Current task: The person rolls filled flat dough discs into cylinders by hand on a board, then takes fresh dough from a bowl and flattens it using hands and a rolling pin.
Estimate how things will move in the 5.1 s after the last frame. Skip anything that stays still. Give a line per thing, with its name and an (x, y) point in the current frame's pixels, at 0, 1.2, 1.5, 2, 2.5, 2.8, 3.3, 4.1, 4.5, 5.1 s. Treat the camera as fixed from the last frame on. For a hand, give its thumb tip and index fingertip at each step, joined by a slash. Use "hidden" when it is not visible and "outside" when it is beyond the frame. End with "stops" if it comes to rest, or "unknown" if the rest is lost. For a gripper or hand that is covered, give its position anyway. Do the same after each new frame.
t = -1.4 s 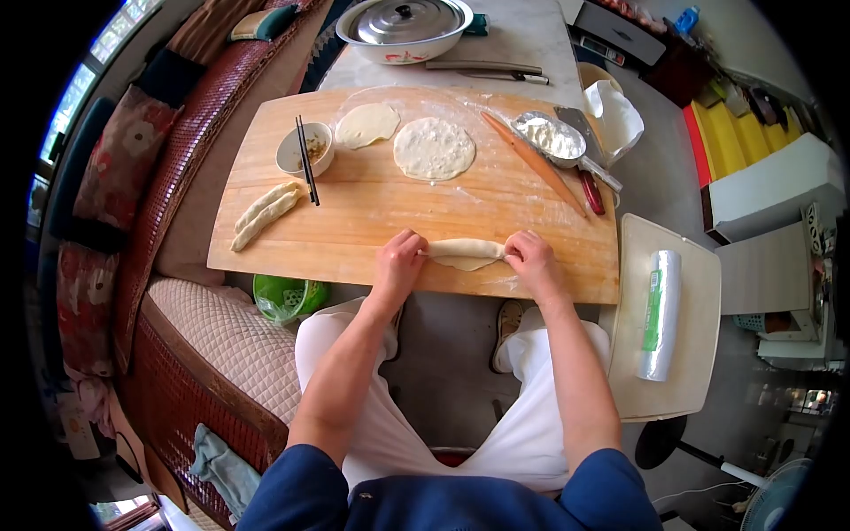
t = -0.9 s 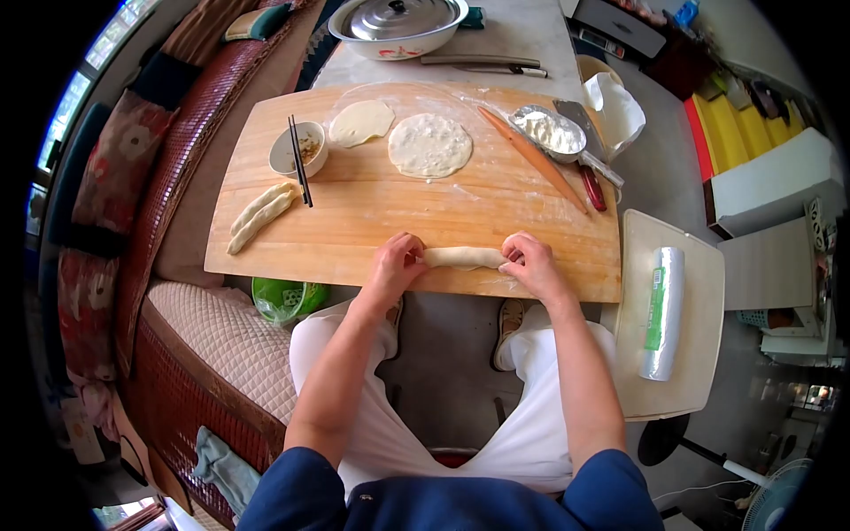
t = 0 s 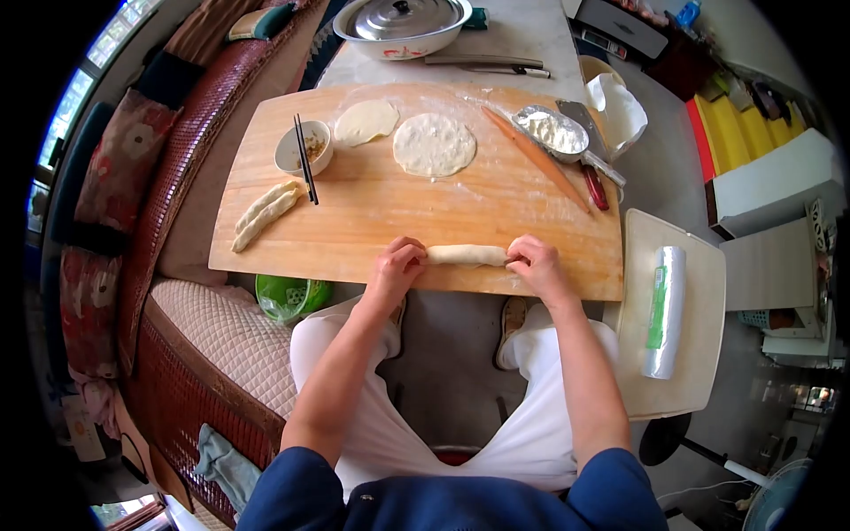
rolled filled dough cylinder: (467, 255) (465, 255) (449, 259) (463, 258) (470, 257) (470, 256) (470, 257) (438, 253) (405, 239) (329, 216)
left hand: (426, 265)/(423, 260) (469, 271)/(466, 237) (456, 266)/(462, 244) (469, 270)/(470, 235) (499, 274)/(496, 234) (529, 279)/(529, 239) (453, 272)/(455, 246) (458, 260)/(452, 217) (409, 252)/(411, 230) (466, 149)/(457, 122)
right hand: (512, 260)/(512, 256) (476, 268)/(475, 236) (480, 265)/(472, 242) (496, 252)/(493, 237) (537, 228)/(537, 219) (548, 225)/(547, 217) (484, 270)/(485, 242) (488, 243)/(491, 230) (474, 236)/(475, 225) (490, 201)/(492, 191)

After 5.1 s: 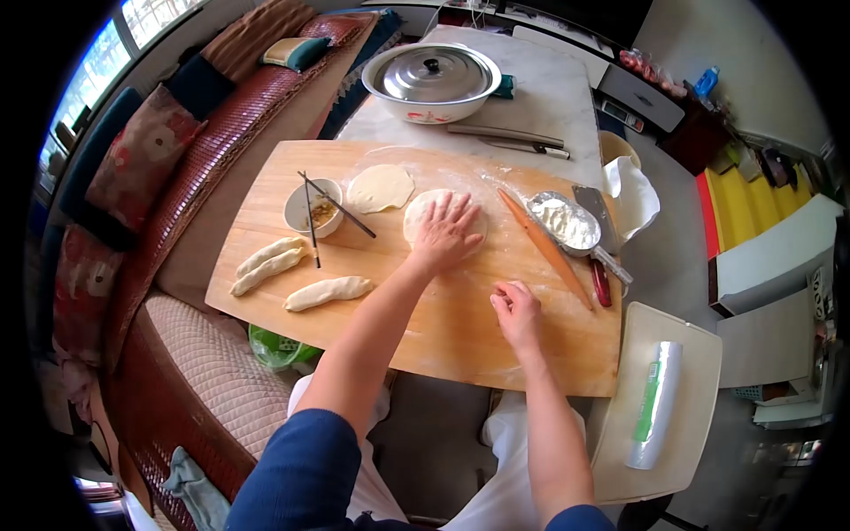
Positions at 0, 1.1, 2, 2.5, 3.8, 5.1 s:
filled dough disc: (445, 222) (445, 224) (488, 268) (467, 300) (461, 311) (462, 311)
left hand: (477, 235)/(471, 204) (429, 215)/(423, 204) (471, 244)/(467, 240) (449, 271)/(450, 257) (453, 273)/(452, 266) (452, 271)/(451, 267)
right hand: (494, 295)/(497, 284) (511, 295)/(513, 286) (540, 285)/(525, 283) (504, 286)/(512, 276) (481, 281)/(487, 279) (492, 282)/(492, 277)

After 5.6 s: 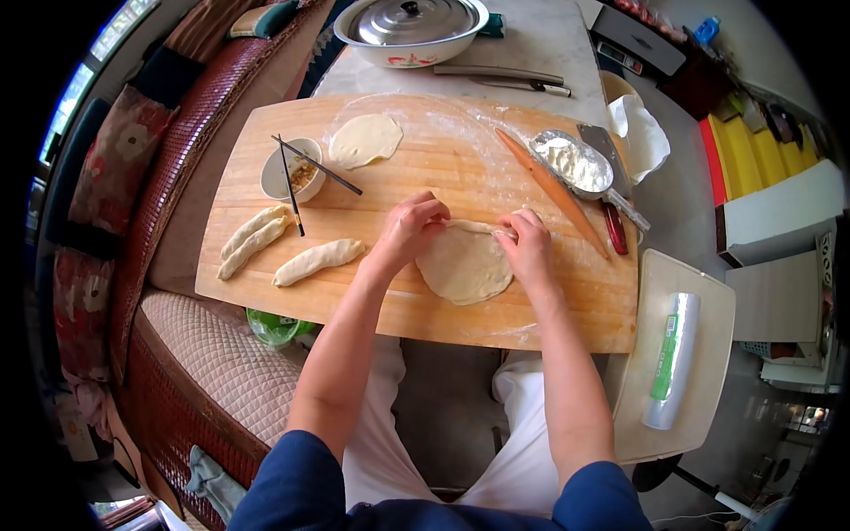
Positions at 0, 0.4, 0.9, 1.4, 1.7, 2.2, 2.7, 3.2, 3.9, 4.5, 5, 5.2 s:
filled dough disc: (466, 262) (465, 262) (466, 264) (465, 268) (462, 268) (460, 275) (461, 279) stops
left hand: (440, 227)/(445, 217) (436, 229)/(436, 225) (435, 226)/(436, 217) (429, 245)/(429, 240) (428, 242)/(429, 233) (423, 260)/(423, 256) (416, 266)/(412, 256) (411, 280)/(411, 275) (410, 287)/(409, 274) (412, 284)/(407, 277) stops
right hand: (497, 234)/(502, 226) (500, 243)/(502, 239) (503, 249)/(507, 240) (500, 259)/(506, 253) (499, 268)/(504, 262) (491, 281)/(496, 272) (497, 289)/(506, 275) (497, 298)/(506, 293) (505, 305)/(512, 294) (505, 299)/(511, 292) stops

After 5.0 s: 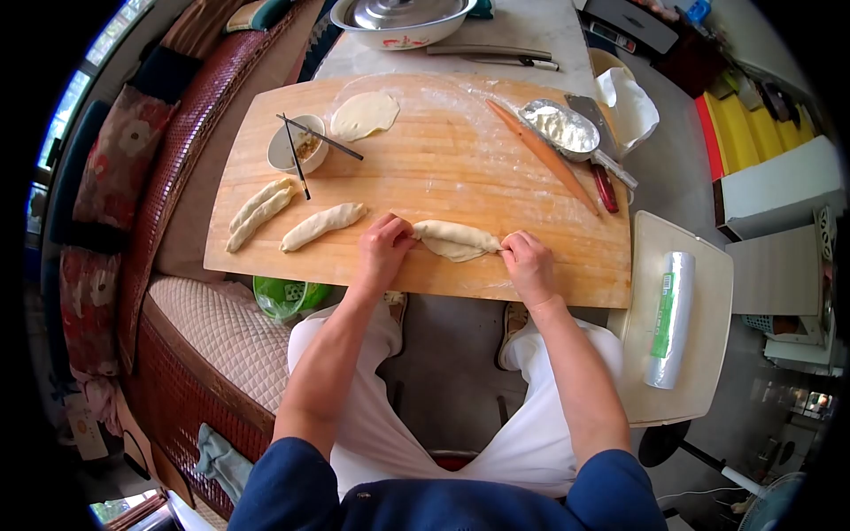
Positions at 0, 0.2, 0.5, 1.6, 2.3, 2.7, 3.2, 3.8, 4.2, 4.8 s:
filled dough disc: (456, 239) (456, 238) (458, 238) (451, 248) (451, 248) (459, 249) (463, 250) (458, 249) (454, 248) (434, 247)
left hand: (412, 239)/(408, 233) (412, 238)/(408, 235) (411, 240)/(407, 232) (435, 246)/(443, 226) (452, 261)/(454, 228) (454, 258)/(462, 225) (443, 259)/(452, 225) (505, 276)/(516, 237) (516, 280)/(525, 234) (424, 257)/(434, 234)
right hand: (502, 252)/(506, 248) (504, 253)/(505, 248) (498, 253)/(508, 244) (466, 257)/(467, 239) (460, 262)/(461, 236) (477, 265)/(476, 234) (492, 266)/(491, 245) (528, 229)/(533, 213) (534, 224)/(538, 208) (520, 224)/(521, 207)

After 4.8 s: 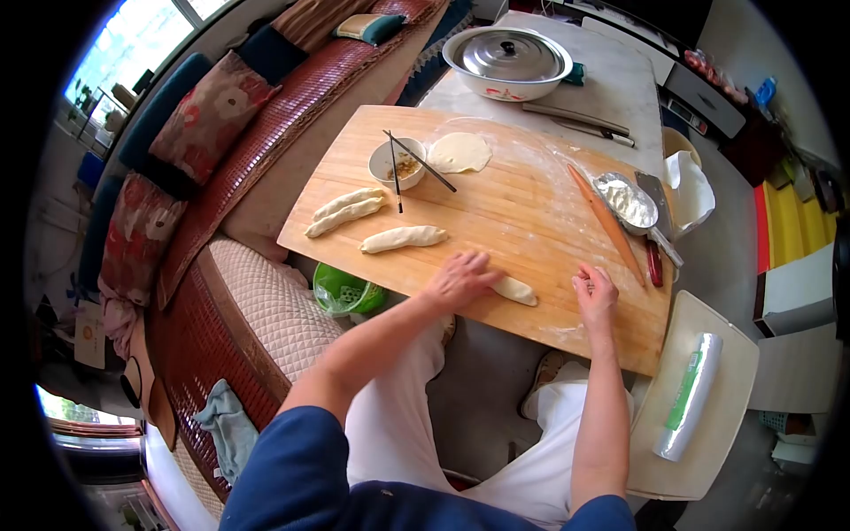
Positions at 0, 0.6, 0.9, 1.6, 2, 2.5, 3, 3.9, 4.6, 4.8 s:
rolled filled dough cylinder: (404, 238) (409, 233) (364, 223) (352, 189) (344, 203) stops
filled dough disc: (499, 283) (413, 255) (368, 239) (354, 200) (347, 217) stops
rolled filled dough cylinder: (345, 200) (345, 200) (345, 200) (345, 200) (337, 169) stops
rolled filled dough cylinder: (344, 215) (344, 215) (344, 215) (344, 215) (339, 178) (346, 177) (337, 181) stops
small white bowl of filling: (397, 163) (397, 163) (397, 163) (397, 163) (397, 163) (397, 163) (398, 163) (378, 126) stops
black chopstick: (396, 171) (396, 171) (396, 171) (396, 171) (396, 171) (396, 171) (396, 173) (373, 133) stops
black chopstick: (420, 161) (420, 161) (420, 161) (420, 161) (420, 161) (420, 161) (420, 161) (395, 127) stops
wooden rolling pin: (608, 224) (608, 224) (608, 224) (608, 224) (608, 224) (608, 224) (608, 224) (608, 224) (608, 224) (592, 204)
left hand: (489, 290)/(502, 271) (413, 264)/(419, 239) (368, 249)/(372, 227) (353, 212)/(354, 189) (329, 192)/(329, 175) (336, 182)/(333, 167) (383, 175)/(389, 178) (353, 123)/(340, 121) (488, 205)/(493, 189) (506, 169)/(511, 155)
right hand: (576, 279)/(580, 265) (562, 280)/(564, 268) (557, 280)/(558, 269) (551, 277)/(552, 266) (549, 276)/(549, 266) (546, 274)/(548, 266) (548, 280)/(549, 272) (550, 278)/(550, 270) (622, 262)/(628, 243) (610, 240)/(617, 219)

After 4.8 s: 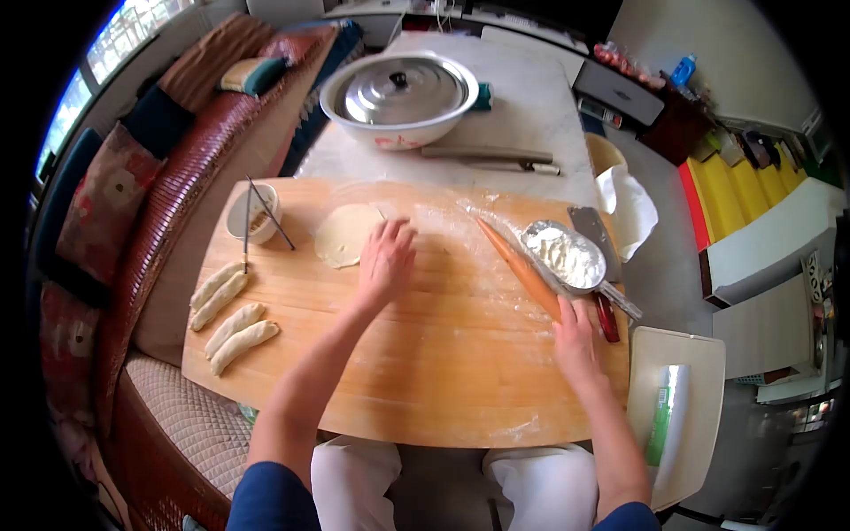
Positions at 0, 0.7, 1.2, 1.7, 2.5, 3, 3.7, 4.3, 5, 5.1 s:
wooden rolling pin: (526, 275) (511, 185) (450, 153) stops
round steel lid with black knob: (398, 90) (398, 90) (394, 88) (414, 35) (514, 138) (522, 137) stops
elongated lump of fresh dough: hidden hidden hidden hidden (431, 114) (424, 111) (423, 101) (386, 132) (408, 108) (409, 95)
left hand: (411, 251)/(414, 231) (365, 178)/(359, 175) (358, 170)/(355, 172) stops
right hand: (555, 316)/(560, 291) (547, 193)/(537, 176) (408, 81)/(402, 69) (423, 26)/(420, 17) (519, 115)/(522, 111) (414, 111)/(425, 105) (419, 114)/(414, 103) (392, 122)/(389, 119) (406, 97)/(403, 98) (414, 81)/(404, 83)

